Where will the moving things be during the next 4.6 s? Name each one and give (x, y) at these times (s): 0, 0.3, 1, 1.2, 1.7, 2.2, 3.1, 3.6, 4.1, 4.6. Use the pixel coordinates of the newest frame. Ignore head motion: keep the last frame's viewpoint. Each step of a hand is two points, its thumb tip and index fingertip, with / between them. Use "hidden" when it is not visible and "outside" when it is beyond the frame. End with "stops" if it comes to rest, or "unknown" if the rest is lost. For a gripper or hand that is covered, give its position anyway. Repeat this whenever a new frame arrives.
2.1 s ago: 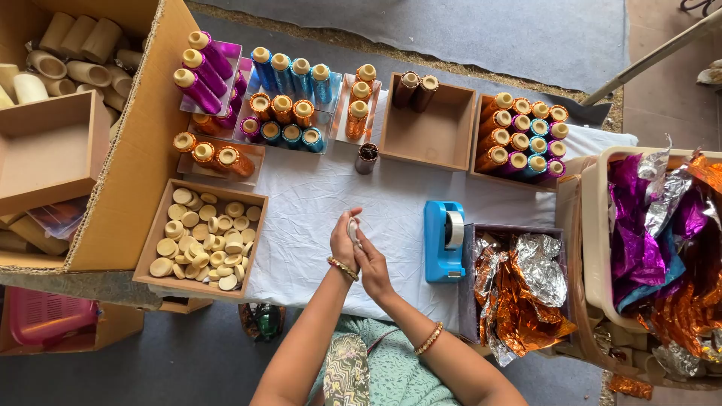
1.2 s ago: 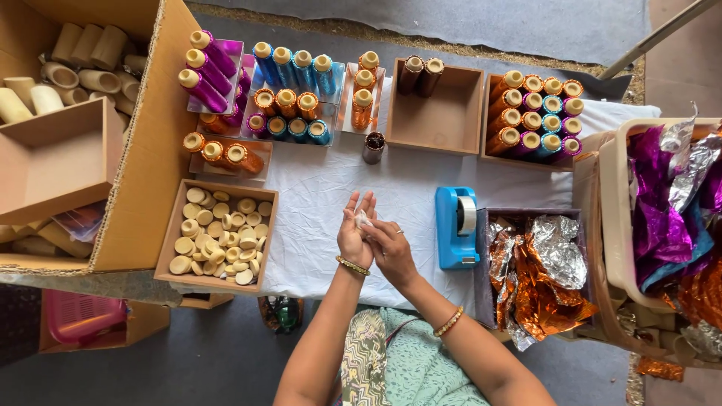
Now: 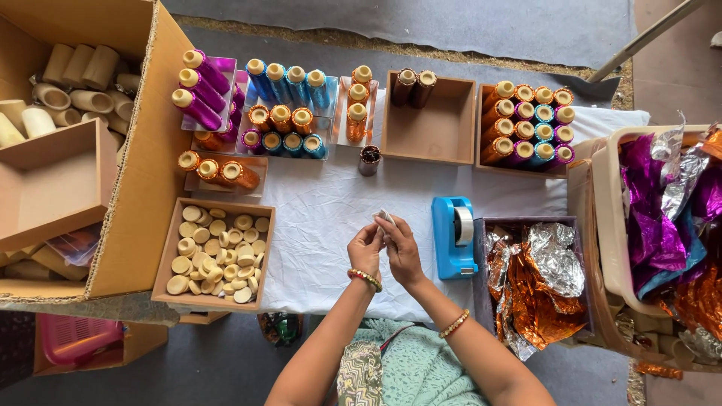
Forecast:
small white cloth: (385, 219) (392, 213) (384, 213) (380, 213) (382, 214) (377, 215) (367, 230) (364, 227) (371, 242) (386, 227)
round wooden cap: hidden (385, 224) (375, 221) (372, 225) (372, 222) (368, 225) hidden hidden (352, 224) (351, 218)
left hand: (381, 228)/(382, 224) (386, 232)/(384, 217) (379, 227)/(375, 219) (372, 227)/(372, 220) (375, 228)/(373, 214) (372, 229)/(370, 220) (358, 222)/(364, 211) (357, 225)/(368, 215) (337, 217)/(348, 207) (353, 228)/(352, 209)
right hand: (384, 234)/(376, 218) (396, 223)/(389, 207) (384, 226)/(376, 208) (382, 229)/(375, 211) (385, 225)/(378, 208) (381, 222)/(376, 209) (383, 230)/(373, 213) (379, 237)/(366, 223) (380, 243)/(368, 236) (392, 245)/(386, 231)

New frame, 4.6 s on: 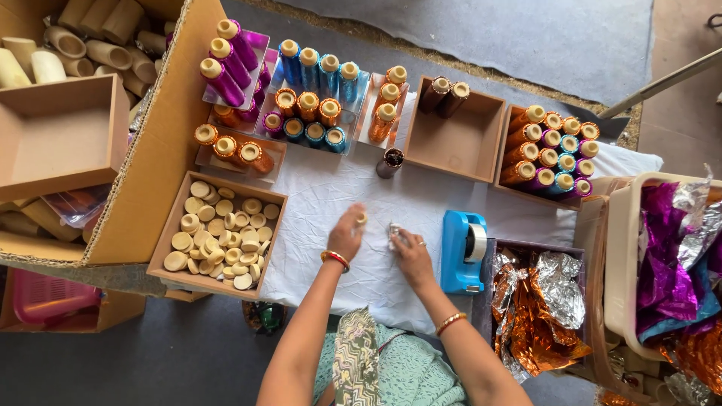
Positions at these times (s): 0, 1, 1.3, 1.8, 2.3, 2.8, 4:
small white cloth: (394, 232) (358, 210) (356, 207) (385, 208) (378, 229) (371, 211) (362, 216)
right hand: (398, 251)/(393, 236) (369, 213)/(361, 209) (364, 214)/(357, 206) (384, 209)/(386, 201) (377, 231)/(378, 220) (374, 222)/(369, 213) (373, 225)/(366, 217)

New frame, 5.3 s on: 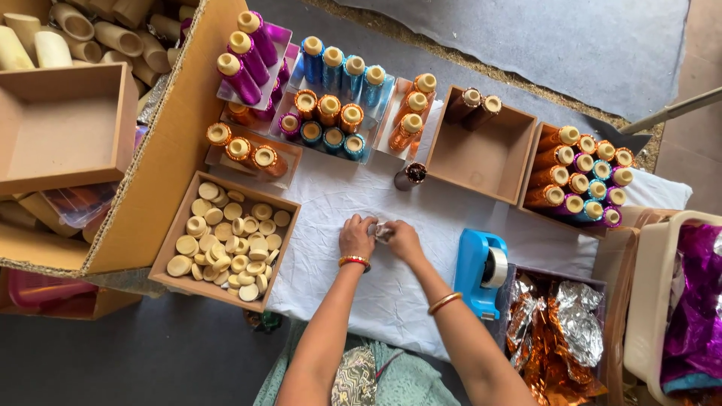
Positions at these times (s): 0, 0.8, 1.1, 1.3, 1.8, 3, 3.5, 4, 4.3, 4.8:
small white cloth: (381, 231) (386, 226) (381, 222) (388, 220) (380, 230) (409, 226) stops
round wooden cap: (372, 229) (382, 226) hidden hidden hidden (420, 174) (409, 169) stops
left hand: (373, 237)/(376, 221) (376, 225)/(377, 216) (376, 220)/(381, 216) (384, 233)/(384, 225) (377, 226)/(381, 218) (362, 255)/(356, 230) stops
right hand: (388, 233)/(384, 227) (387, 231)/(382, 220) (390, 238)/(381, 220) (393, 232)/(385, 216) (388, 238)/(386, 221) (415, 179)/(428, 164) (406, 176)/(411, 163) (405, 176)/(408, 167) (408, 174)/(409, 167) (414, 175)/(412, 164)

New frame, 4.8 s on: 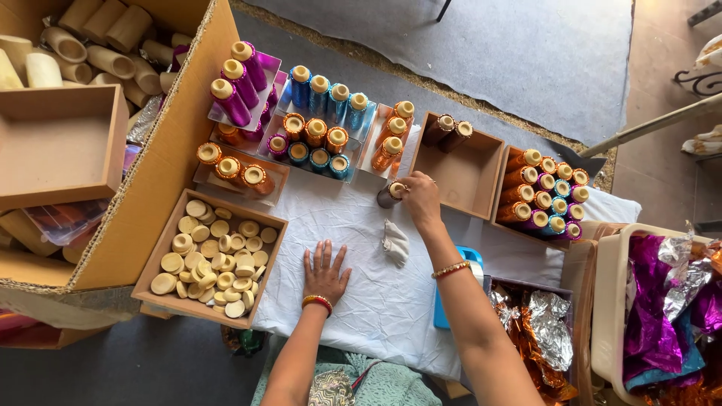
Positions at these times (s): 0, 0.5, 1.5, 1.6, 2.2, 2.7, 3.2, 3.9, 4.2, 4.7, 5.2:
small white cloth: (395, 242) (395, 242) (395, 242) (395, 242) (395, 242) (391, 233) (395, 252) (408, 251) stops
round wooden cap: (397, 189) (395, 190) (490, 141) (487, 140) (481, 138) stops
dark brown foil-wrapped tube: (389, 195) (387, 195) (477, 148) (474, 147) stops
left hand: (350, 269)/(345, 245) (349, 269)/(344, 245) (350, 268)/(345, 243) (350, 269)/(345, 244) (352, 269)/(347, 245) (350, 270)/(345, 246) (344, 277)/(341, 249) (335, 284)/(343, 250) (335, 282)/(343, 249) (340, 282)/(350, 248) (342, 278)/(347, 248)
right hand: (400, 193)/(397, 182) (397, 189)/(392, 189) (479, 148)/(498, 128) (475, 145)/(492, 126) (472, 148)/(500, 120) (379, 263)/(377, 238) (388, 263)/(389, 238) outside unknown

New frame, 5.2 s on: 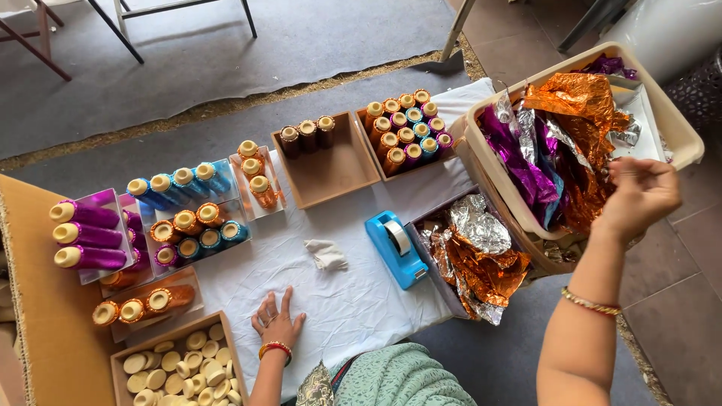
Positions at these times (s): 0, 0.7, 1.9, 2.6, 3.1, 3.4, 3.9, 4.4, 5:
left hand: (304, 316)/(290, 289) (305, 312)/(289, 286) (265, 307)/(262, 286) outside outside outside outside (303, 279)/(285, 262) (302, 288)/(284, 275)
right hand: (623, 151)/(629, 161) (493, 193)/(487, 190) (354, 315)/(346, 308) (346, 329)/(308, 304) (345, 324)/(315, 306) (349, 329)/(311, 309) (339, 319)/(303, 310) (337, 278)/(318, 256) (339, 254)/(324, 244)

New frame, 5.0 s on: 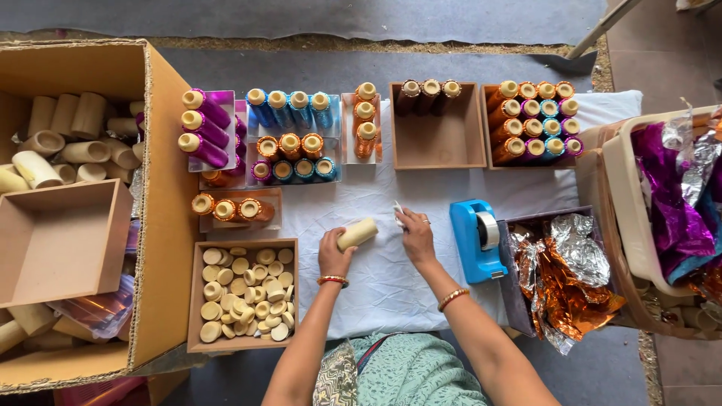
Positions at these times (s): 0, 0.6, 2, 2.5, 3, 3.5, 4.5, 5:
small white cloth: (399, 214) (365, 217) (355, 227) (342, 226) (346, 221) (360, 223) (367, 226) (380, 220)
left hand: (356, 248)/(344, 230) (361, 246)/(346, 233) (350, 235)/(346, 227) (344, 237)/(343, 221) (344, 231)/(341, 219) (352, 246)/(347, 227) (354, 240)/(355, 241) (364, 252)/(361, 244)
right hand: (401, 228)/(391, 214) (368, 236)/(357, 215) (363, 246)/(351, 233) (353, 244)/(337, 235) (358, 240)/(341, 229) (368, 241)/(356, 226) (373, 245)/(359, 228) (374, 243)/(364, 226)

